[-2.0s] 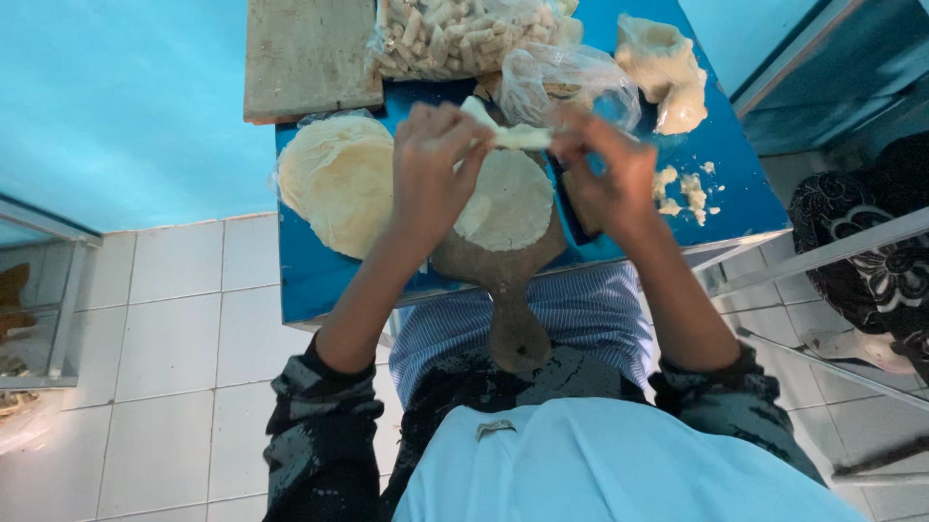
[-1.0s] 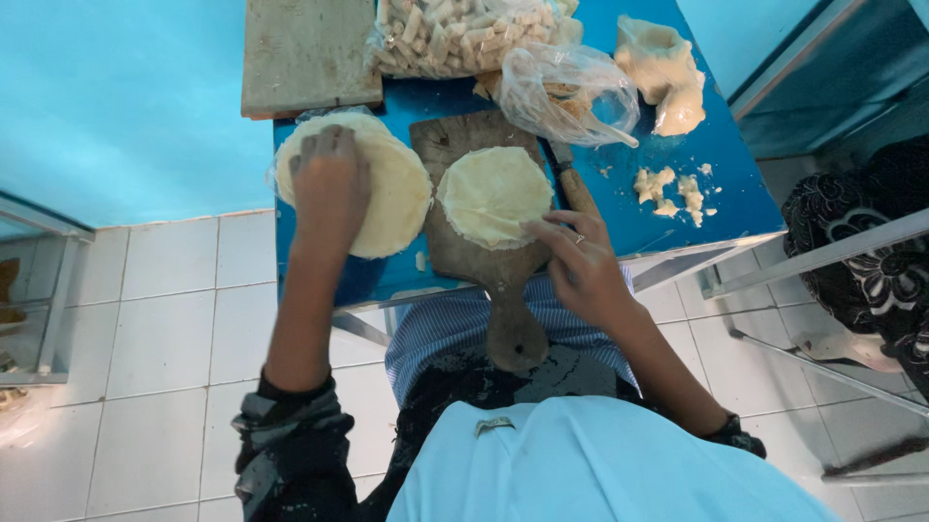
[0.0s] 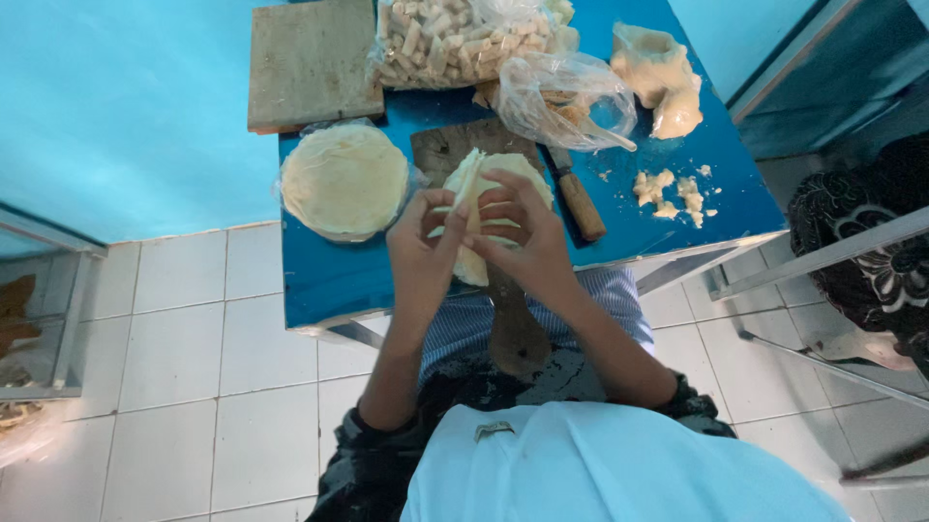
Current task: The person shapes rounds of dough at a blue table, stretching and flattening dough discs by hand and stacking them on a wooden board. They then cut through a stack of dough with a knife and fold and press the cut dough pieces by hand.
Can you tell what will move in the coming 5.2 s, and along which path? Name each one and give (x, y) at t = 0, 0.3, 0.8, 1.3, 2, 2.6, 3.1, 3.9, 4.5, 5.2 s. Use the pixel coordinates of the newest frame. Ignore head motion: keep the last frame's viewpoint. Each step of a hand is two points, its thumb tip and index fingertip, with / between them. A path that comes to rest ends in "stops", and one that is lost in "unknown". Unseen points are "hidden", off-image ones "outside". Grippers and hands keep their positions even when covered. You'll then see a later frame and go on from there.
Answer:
thin round dough sheet: (466, 203) (487, 215) (482, 227) (482, 234) (481, 232) (492, 221) (599, 233) (552, 338) (495, 192) (495, 197)
thin round dough sheet: hidden hidden hidden hidden hidden (379, 210) (308, 167) (347, 186) (347, 186) (344, 177)
left hand: (461, 210)/(457, 204) (472, 227)/(476, 219) (475, 239)/(462, 233) (464, 234)/(444, 225) (442, 234)/(422, 217) (329, 194)/(328, 156) (258, 142)/(279, 111) (519, 312)/(528, 283) (466, 232)/(464, 226) (396, 220)/(375, 188)
right hand: (468, 241)/(488, 171) (488, 252)/(526, 183) (497, 243)/(517, 185) (508, 225)/(522, 185) (489, 228)/(506, 177) (507, 223)/(518, 178) (577, 229)/(609, 152) (564, 338)/(525, 253) (545, 235)/(523, 214) (576, 263)/(541, 227)

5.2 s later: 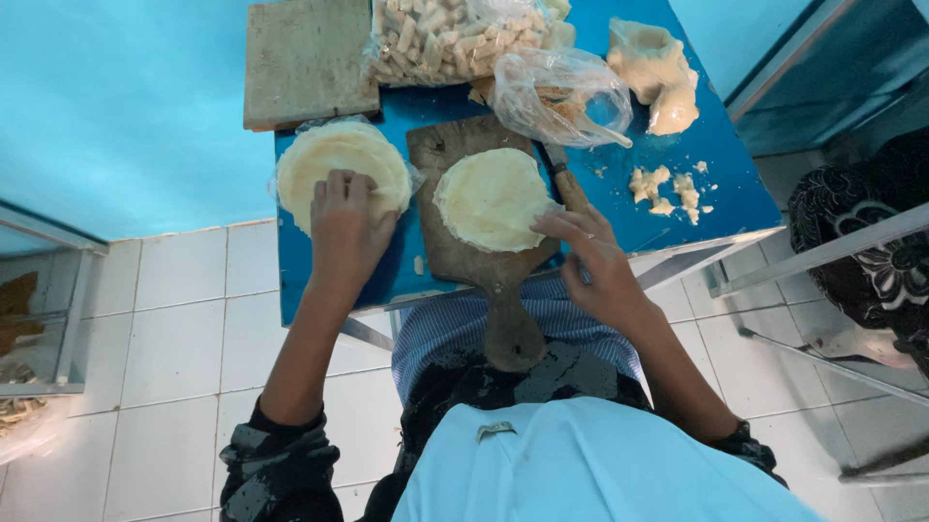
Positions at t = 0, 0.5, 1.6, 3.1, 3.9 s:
thin round dough sheet: (341, 174) (340, 173) (458, 228) (496, 195) (496, 195)
left hand: (394, 217)/(373, 185) (385, 194)/(372, 187) (437, 182)/(437, 175) (400, 213)/(387, 189) (326, 156)/(323, 155)
right hand: (573, 259)/(538, 223) (494, 241)/(455, 207) (495, 213)/(483, 107) (507, 233)/(478, 204) (430, 227)/(389, 195)

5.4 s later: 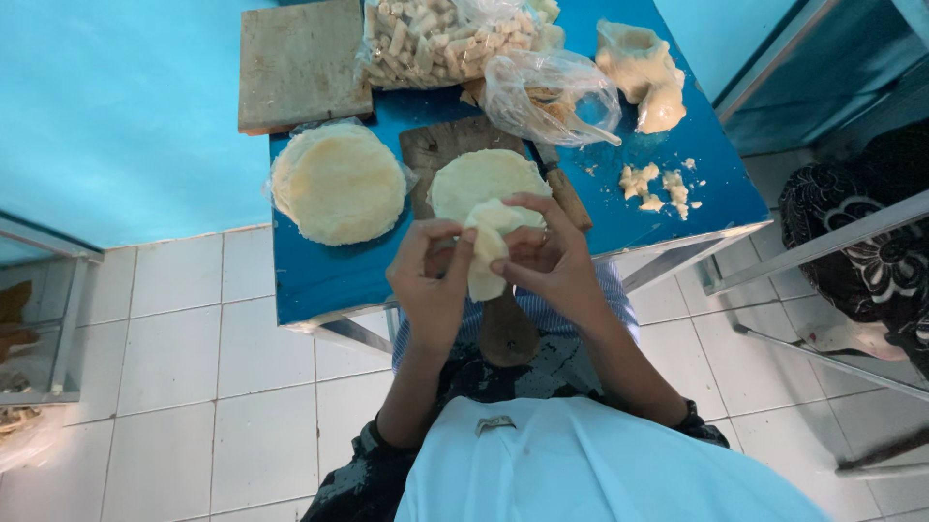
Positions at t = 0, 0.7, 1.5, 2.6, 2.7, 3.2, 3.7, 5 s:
thin round dough sheet: (491, 246) (503, 272) (499, 296) (502, 283) (501, 279) (514, 297) (524, 299) (514, 292)
left hand: (474, 231)/(462, 224) (504, 264)/(486, 254) (521, 283)/(503, 284) (522, 303)/(499, 286) (525, 300)/(502, 287) (513, 297)/(501, 294) (525, 307)/(510, 276) (520, 289)/(509, 274)
right hand: (496, 269)/(508, 201) (519, 249)/(540, 185) (520, 284)/(533, 217) (515, 306)/(536, 240) (518, 305)/(541, 242) (524, 322)/(537, 237) (531, 290)/(559, 241) (528, 304)/(551, 228)

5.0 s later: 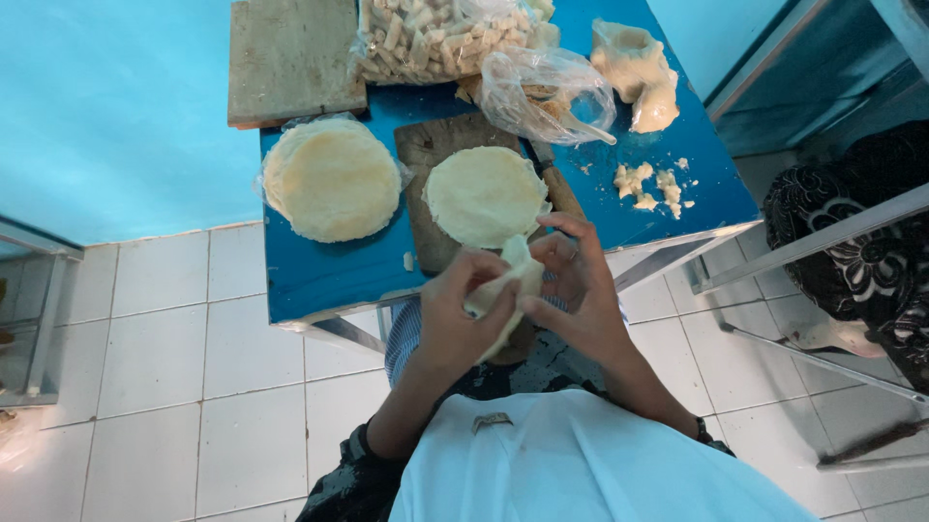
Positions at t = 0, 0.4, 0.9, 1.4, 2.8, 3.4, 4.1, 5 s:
thin round dough sheet: (508, 290) (519, 286) (503, 280) (506, 294) (509, 287) (500, 301) (539, 243) (526, 241)
thin round dough sheet: hidden hidden hidden hidden hidden hidden (417, 234) (372, 208)
left hand: (514, 287)/(503, 272) (504, 289)/(498, 261) (491, 279)/(489, 270) (502, 291)/(497, 274) (481, 274)/(476, 274) (501, 282)/(496, 260) (351, 218)/(348, 205) (479, 257)/(472, 243)
right hand: (522, 302)/(546, 226) (540, 278)/(567, 235) (525, 291)/(539, 209) (528, 280)/(549, 231) (553, 270)/(585, 232) (513, 297)/(537, 234) (590, 227)/(619, 186) (555, 222)/(554, 171)

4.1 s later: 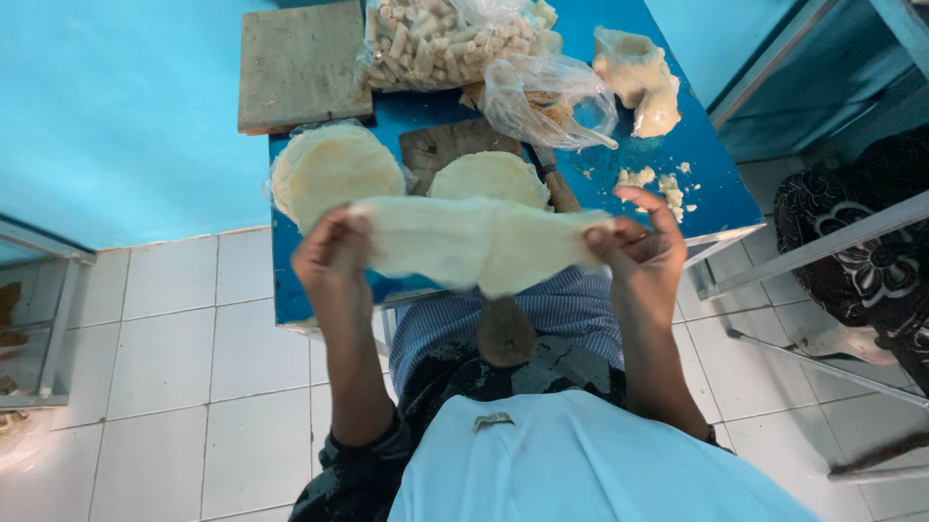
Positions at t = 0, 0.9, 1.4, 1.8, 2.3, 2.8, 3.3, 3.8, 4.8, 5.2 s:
thin round dough sheet: (540, 246) (525, 243) (492, 199) (496, 188) (496, 188) hidden hidden hidden hidden hidden
thin round dough sheet: (421, 238) (377, 213) (377, 213) (395, 225) (431, 218) (496, 203) (488, 194) stops
thin round dough sheet: hidden hidden hidden hidden hidden hidden hidden (333, 173) (503, 247) (501, 233)
left hand: (356, 223)/(353, 209) (482, 260)/(476, 247) (450, 180)/(445, 170) (401, 186)/(405, 169) (418, 193)/(409, 179) (463, 170)/(452, 164) (420, 165)/(404, 148) (376, 194)/(367, 191) (487, 243)/(489, 230) (435, 231)/(442, 231)
right hand: (593, 232)/(622, 190) (557, 227)/(557, 175) (509, 161)/(510, 117) (511, 163)/(513, 121) (439, 230)/(435, 152) (523, 164)/(518, 101) (525, 168)/(532, 112) (514, 214)/(512, 178) (505, 239)/(528, 187) (554, 216)/(569, 181)

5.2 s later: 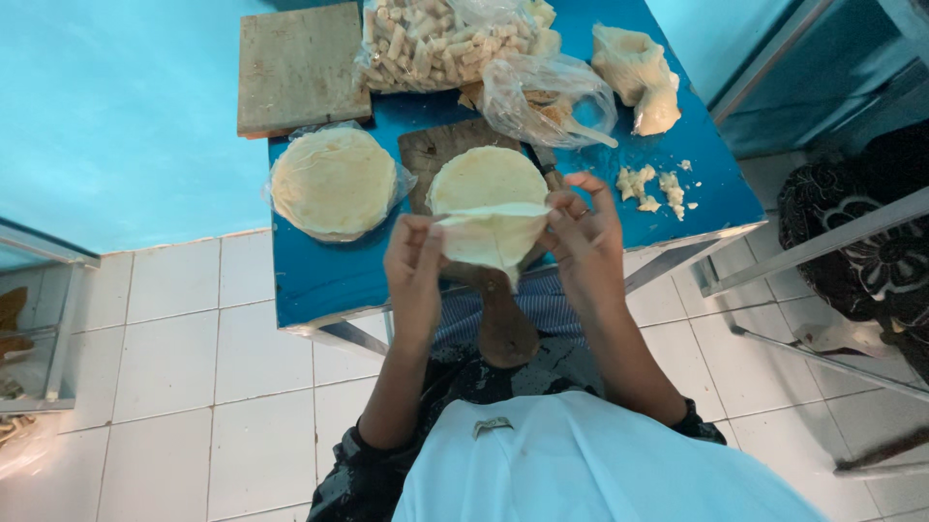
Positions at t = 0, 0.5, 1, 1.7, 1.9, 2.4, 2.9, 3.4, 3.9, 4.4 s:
thin round dough sheet: (501, 235) (574, 232) (522, 298) (496, 202) (495, 200) (484, 185) (484, 185) hidden hidden hidden
thin round dough sheet: (467, 235) (347, 219) (368, 211) (368, 211) (368, 211) (387, 215) (475, 231) (496, 202) (495, 196) (490, 196)
left hand: (435, 232)/(443, 232) (314, 187)/(320, 188) (536, 300)/(529, 230) (478, 177)/(466, 165) (464, 172)/(465, 151) (399, 189)/(384, 165) (457, 206)/(443, 187) (469, 172)/(458, 149) stops
right hand: (555, 215)/(570, 180) (604, 193)/(617, 163) (556, 250)/(562, 213) (526, 151)/(523, 121) (531, 155)/(530, 119) (516, 196)/(509, 166) (473, 236)/(479, 149) (516, 177)/(519, 109) (545, 157)/(557, 111) (557, 184)/(569, 132)

